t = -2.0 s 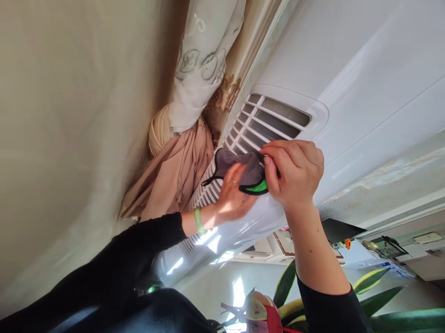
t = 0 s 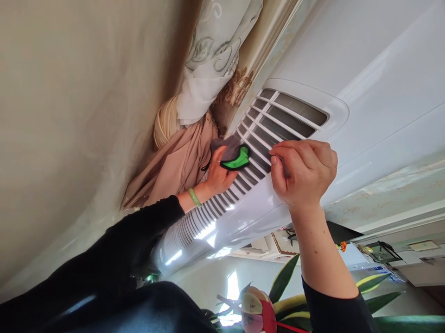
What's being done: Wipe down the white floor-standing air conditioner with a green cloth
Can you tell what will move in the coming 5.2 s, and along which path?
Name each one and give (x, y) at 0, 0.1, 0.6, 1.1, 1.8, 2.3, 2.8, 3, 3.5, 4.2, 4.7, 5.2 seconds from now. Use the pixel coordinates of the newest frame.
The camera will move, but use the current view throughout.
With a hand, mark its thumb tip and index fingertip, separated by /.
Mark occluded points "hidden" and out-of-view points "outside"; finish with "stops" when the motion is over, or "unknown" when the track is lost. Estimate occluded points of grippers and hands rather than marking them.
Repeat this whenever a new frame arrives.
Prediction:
green and gray cloth: (232, 154) (232, 154) (241, 169) (240, 171) (222, 148) (221, 152) (240, 181) (240, 179) (242, 183) (256, 206) (239, 187) (213, 155)
left hand: (236, 168)/(238, 156) (240, 172)/(242, 160) (248, 185)/(247, 165) (238, 184)/(244, 169) (221, 153)/(228, 152) (222, 156)/(228, 155) (244, 193)/(247, 178) (239, 189)/(239, 169) (245, 195)/(251, 185) (257, 219)/(264, 207) (242, 185)/(241, 180) (209, 147)/(214, 147)

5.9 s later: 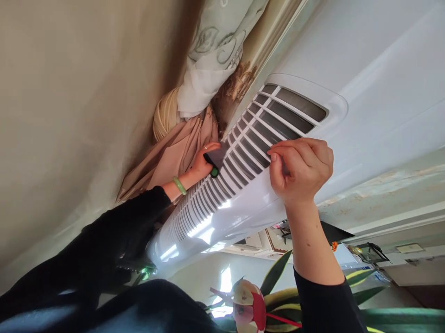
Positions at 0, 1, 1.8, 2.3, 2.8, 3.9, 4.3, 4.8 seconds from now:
green and gray cloth: (216, 159) (229, 178) (227, 176) (276, 182) (223, 191) (225, 186) (214, 172) (214, 165)
left hand: (218, 157)/(220, 153) (230, 185)/(239, 180) (226, 171)/(230, 168) (281, 176)/(268, 175) (223, 187)/(222, 190) (226, 195)/(236, 191) (211, 168)/(220, 162) (211, 160)/(219, 157)
right hand: (275, 152)/(269, 155) (284, 152)/(274, 156) (328, 153)/(292, 146) (322, 149)/(290, 147) (312, 149)/(286, 148) (331, 164)/(298, 163) (332, 165)/(297, 166) (327, 166)/(293, 166)

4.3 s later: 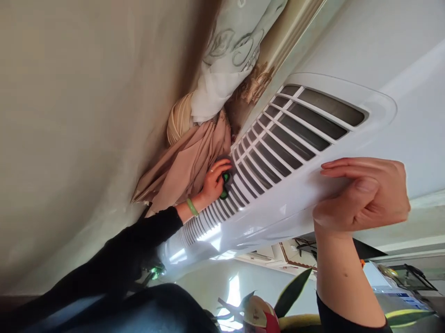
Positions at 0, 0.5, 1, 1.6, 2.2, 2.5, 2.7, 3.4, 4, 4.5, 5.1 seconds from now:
green and gray cloth: (226, 178) (225, 170) (226, 161) (227, 171) (247, 204) (249, 205) (233, 201) (223, 187) (223, 182) (222, 167) (223, 168)
left hand: (223, 173)/(232, 167) (222, 164)/(232, 161) (222, 158)/(230, 154) (221, 169)/(232, 163) (245, 206)/(261, 209) (248, 208)/(261, 211) (237, 208)/(245, 212) (225, 190)/(231, 186) (221, 176)/(227, 173) (220, 160)/(226, 160) (219, 163)/(226, 160)
right hand: (375, 179)/(325, 177) (368, 180)/(320, 176) (364, 178)/(316, 171) (366, 179)/(320, 177) (367, 178)/(318, 173) (360, 171)/(311, 169) (346, 164)/(308, 169) (367, 175)/(321, 176) (363, 177)/(319, 178) stops

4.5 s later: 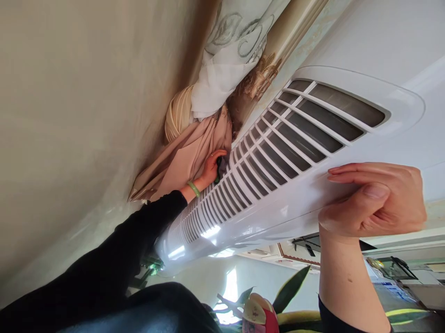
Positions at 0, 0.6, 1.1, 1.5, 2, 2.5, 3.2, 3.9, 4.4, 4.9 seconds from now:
green and gray cloth: (222, 166) (223, 167) (224, 156) (227, 159) (226, 168) (236, 182) (241, 186) (213, 207) (219, 177) (222, 165)
left hand: (221, 158)/(226, 158) (220, 161)/(227, 158) (219, 149)/(225, 149) (223, 156)/(230, 157) (225, 162)/(230, 159) (237, 183)/(240, 181) (240, 185)/(246, 186) (220, 188)/(217, 184) (221, 182)/(219, 175) (222, 165)/(227, 159)
right hand: (378, 183)/(327, 182) (381, 183)/(331, 182) (376, 181)/(330, 182) (378, 182)/(330, 181) (381, 178)/(333, 180) (384, 178)/(334, 181) (360, 164)/(323, 175) (372, 178)/(331, 182) stops

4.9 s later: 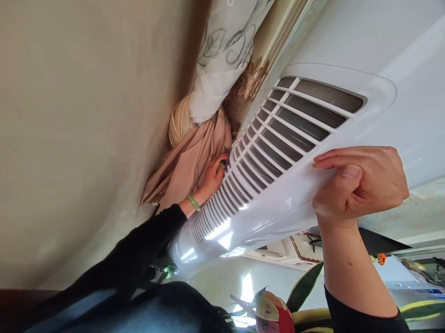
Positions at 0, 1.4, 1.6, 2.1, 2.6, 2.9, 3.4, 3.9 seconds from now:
green and gray cloth: (224, 165) (229, 155) (229, 156) (244, 190) (261, 195) (242, 167) (246, 169) (244, 148)
left hand: (223, 164)/(228, 159) (229, 156)/(233, 151) (228, 161)/(233, 152) (243, 200)/(251, 190) (256, 209)/(273, 195) (243, 176)/(250, 157) (245, 183)/(251, 162) (248, 157)/(253, 135)
right hand: (351, 162)/(317, 168) (352, 165)/(312, 165) (351, 163)/(313, 166) (348, 163)/(316, 169) (350, 159)/(315, 167) (351, 159)/(315, 166) (350, 161)/(316, 166) (357, 227)/(308, 210)

